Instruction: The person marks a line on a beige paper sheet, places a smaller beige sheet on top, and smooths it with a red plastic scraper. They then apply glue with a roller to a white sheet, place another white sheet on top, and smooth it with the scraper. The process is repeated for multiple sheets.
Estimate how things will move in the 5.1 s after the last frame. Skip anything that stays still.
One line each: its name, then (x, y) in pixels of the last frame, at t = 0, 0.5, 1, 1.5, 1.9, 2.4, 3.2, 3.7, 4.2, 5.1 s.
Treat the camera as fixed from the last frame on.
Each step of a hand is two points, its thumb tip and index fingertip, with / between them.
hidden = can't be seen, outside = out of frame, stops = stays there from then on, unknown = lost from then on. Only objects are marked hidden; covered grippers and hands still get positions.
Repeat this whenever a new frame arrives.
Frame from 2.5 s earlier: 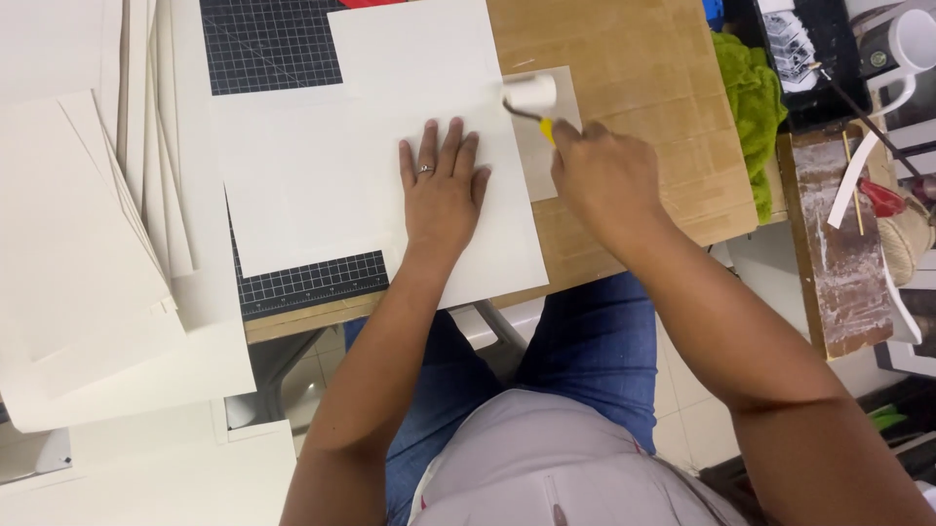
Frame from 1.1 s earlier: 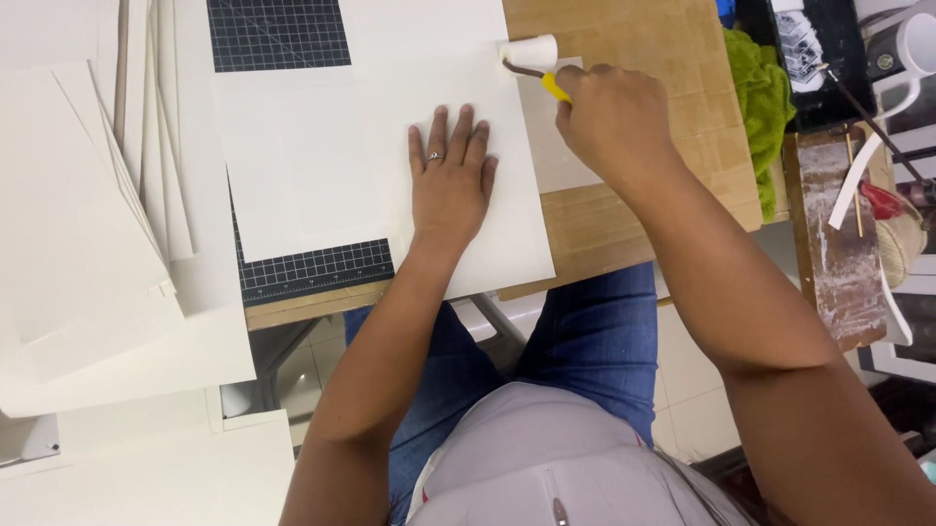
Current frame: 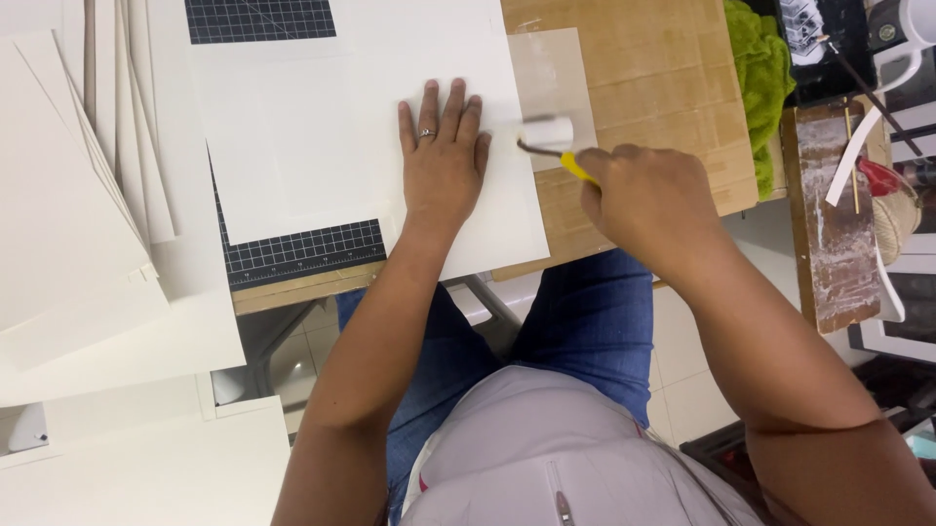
glue roller with yellow handle: (559, 150) (561, 158) (539, 53) (558, 49) (586, 40) (592, 44) (609, 162) (594, 170) (577, 158) (548, 76)
right hand: (595, 180)/(596, 179) (599, 188)/(603, 190) (574, 91)/(571, 84) (593, 88)/(590, 76) (616, 80)/(617, 64) (619, 85)/(626, 74) (642, 185)/(639, 173) (629, 192)/(627, 187) (613, 191)/(617, 191) (579, 104)/(575, 100)

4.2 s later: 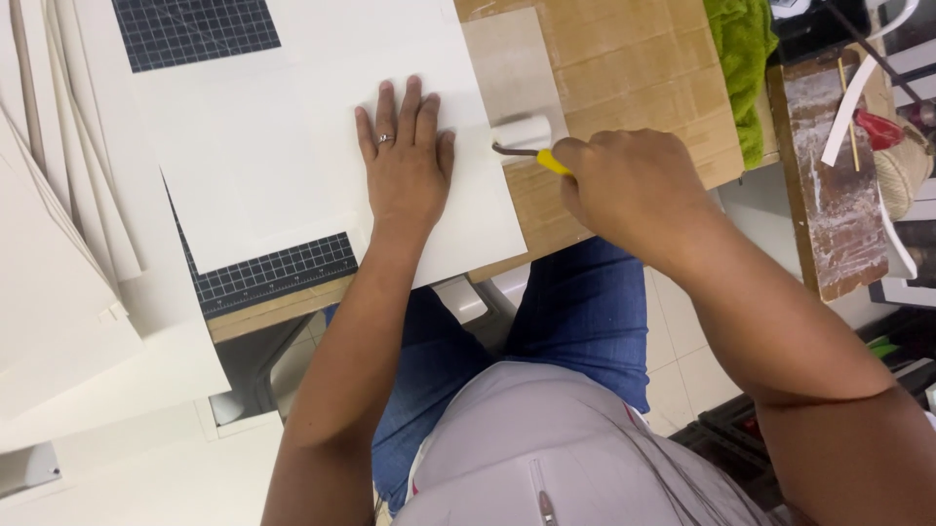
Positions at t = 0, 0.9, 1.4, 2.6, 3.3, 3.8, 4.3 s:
glue roller with yellow handle: (537, 150) (500, 66) (496, 33) (536, 16) (616, 155) outside hidden
large white panel with side flaps: (398, 117) (387, 119) (382, 120) (392, 114) (425, 118) (399, 122) (339, 217)
rectangular white paper sheet: (37, 234) (37, 234) (37, 234) (37, 234) (37, 234) (37, 234) outside
left hand: (447, 131)/(433, 98) (447, 132)/(432, 94) (446, 132)/(432, 96) (448, 132)/(434, 97) (446, 132)/(432, 101) (384, 165)/(380, 139) (15, 252)/outside
right hand: (576, 183)/(583, 181) (536, 93)/(533, 88) (537, 59)/(536, 59) (568, 52)/(573, 40) (675, 161)/(659, 140) (799, 10)/outside unknown

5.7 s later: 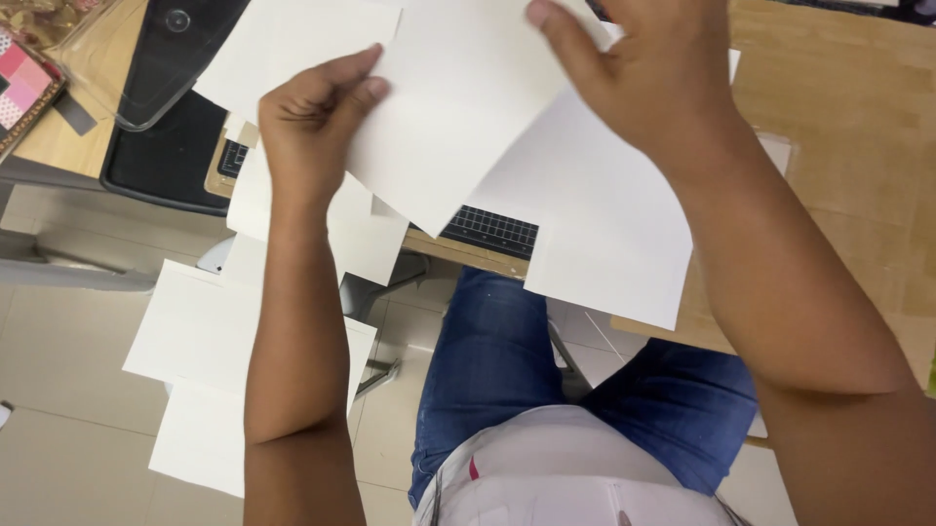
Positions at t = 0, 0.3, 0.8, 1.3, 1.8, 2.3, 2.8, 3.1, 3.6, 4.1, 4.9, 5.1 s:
large white panel with side flaps: (614, 212) (614, 212) (614, 212) (646, 169) (652, 172) (539, 148) (450, 127) (469, 129) (469, 129) (469, 129) (444, 140) (444, 141)
rectangular white paper sheet: (461, 88) (656, 144) (732, 181) (783, 201) (900, 235) (852, 216) (723, 143) (684, 135) (662, 306) (610, 151) (568, 107) (566, 110)
left hand: (386, 88)/(373, 53) (499, 122)/(493, 86) (596, 177)/(592, 155) (507, 167)/(463, 124) (488, 126)/(466, 113) (365, 64)/(339, 56) (272, 18)/outside (562, 197)/(549, 160) (603, 262)/(639, 240) (480, 74)/(492, 50) (489, 143)/(497, 122) (489, 144)/(497, 121)

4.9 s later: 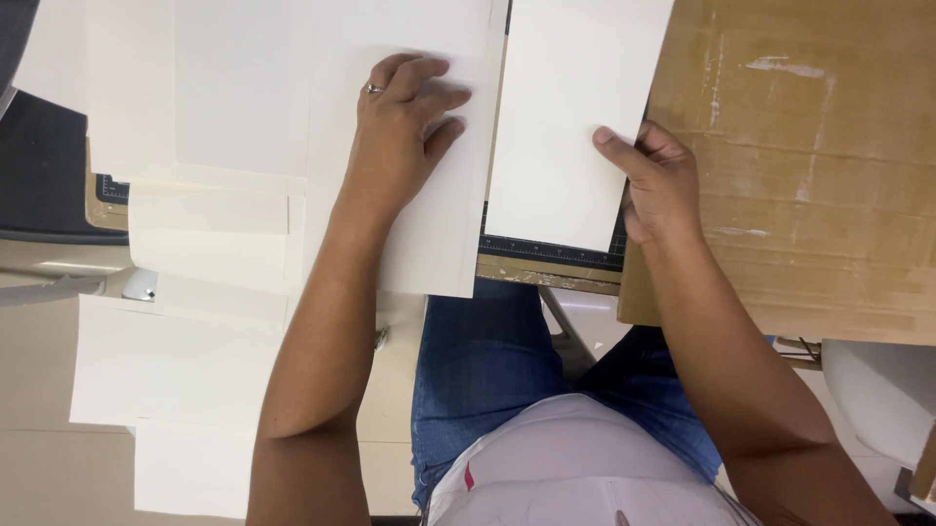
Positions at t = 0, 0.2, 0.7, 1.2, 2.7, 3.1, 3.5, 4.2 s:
rectangular white paper sheet: (573, 110) (574, 116) (559, 121) (552, 121) (546, 120) stops
left hand: (456, 124)/(464, 96) (457, 126)/(465, 96) (453, 126)/(465, 88) (452, 118)/(479, 93) (459, 122)/(473, 82) (483, 149)/(478, 91) (483, 148)/(483, 96) (482, 141)/(487, 97)
right hand: (598, 134)/(608, 132) (599, 138)/(607, 128) (583, 134)/(593, 133) (573, 132)/(587, 137) (566, 129)/(581, 130) (566, 128)/(582, 129) stops

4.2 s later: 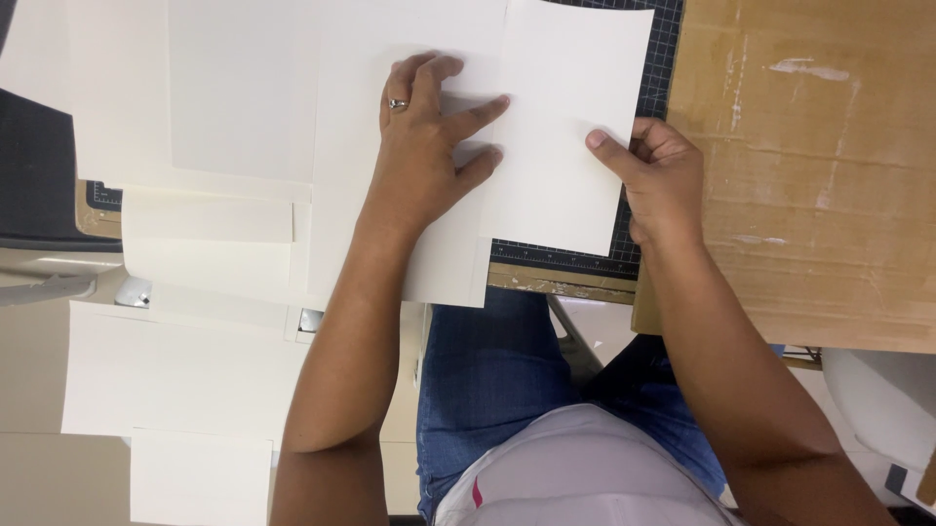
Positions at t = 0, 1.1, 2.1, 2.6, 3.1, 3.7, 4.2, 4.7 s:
large white panel with side flaps: (405, 140) (411, 123) (412, 130) (418, 117) (412, 110) (413, 118) stops
red plastic scraper: hidden hidden hidden hidden outside (526, 73) (508, 175) (521, 147)
left hand: (498, 148)/(505, 102) (503, 145)/(506, 105) (499, 172)/(495, 85) (503, 173)/(511, 112) (500, 213)/(508, 185) (499, 227)/(502, 201) (506, 258)/(511, 226) (506, 260)/(511, 228)
right hand: (592, 135)/(606, 130) (600, 127)/(615, 109) (614, 134)/(663, 86) unknown

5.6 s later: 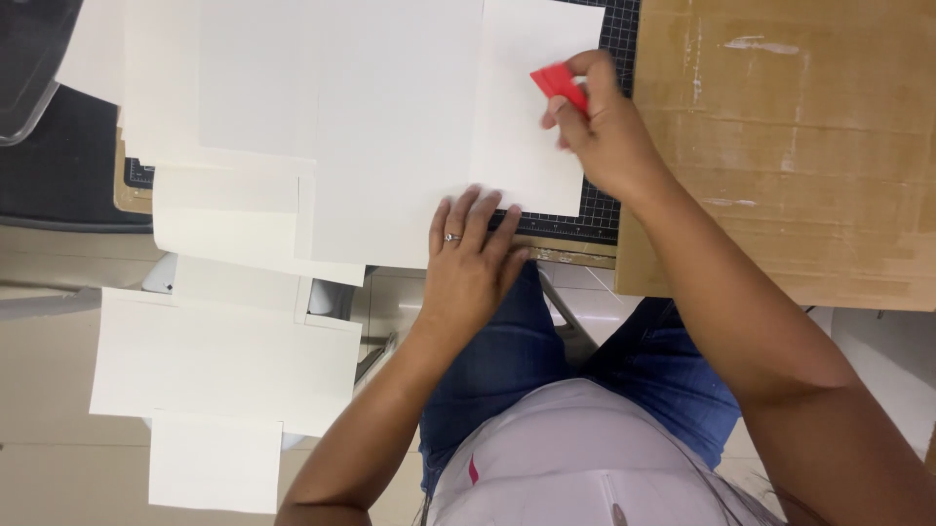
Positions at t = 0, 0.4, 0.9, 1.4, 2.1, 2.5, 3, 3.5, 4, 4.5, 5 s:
red plastic scraper: (562, 88) (515, 84) (492, 173) (559, 182) (623, 163) (561, 51) (508, 115) (493, 72) (501, 20) (497, 102) (606, 135)
large brown cardboard sheet: (787, 131) (787, 131) (787, 131) (787, 131) (797, 156) (789, 144) stops
left hand: (528, 249)/(517, 210) (529, 255)/(517, 210) (530, 259)/(519, 214) (526, 259)/(521, 211) (537, 251)/(527, 209) (562, 253)/(557, 209) (563, 253)/(557, 208) (562, 253)/(557, 203) (562, 254)/(556, 206) (560, 260)/(553, 211) (538, 167)/(544, 127)
right hand: (546, 103)/(552, 85) (518, 107)/(509, 65) (498, 185)/(480, 152) (563, 195)/(548, 168) (614, 173)/(628, 126) (594, 72)/(567, 44) (548, 109)/(509, 96) (533, 80)/(501, 55) (545, 59)/(506, 22) (536, 130)/(492, 107) (593, 127)/(609, 126)

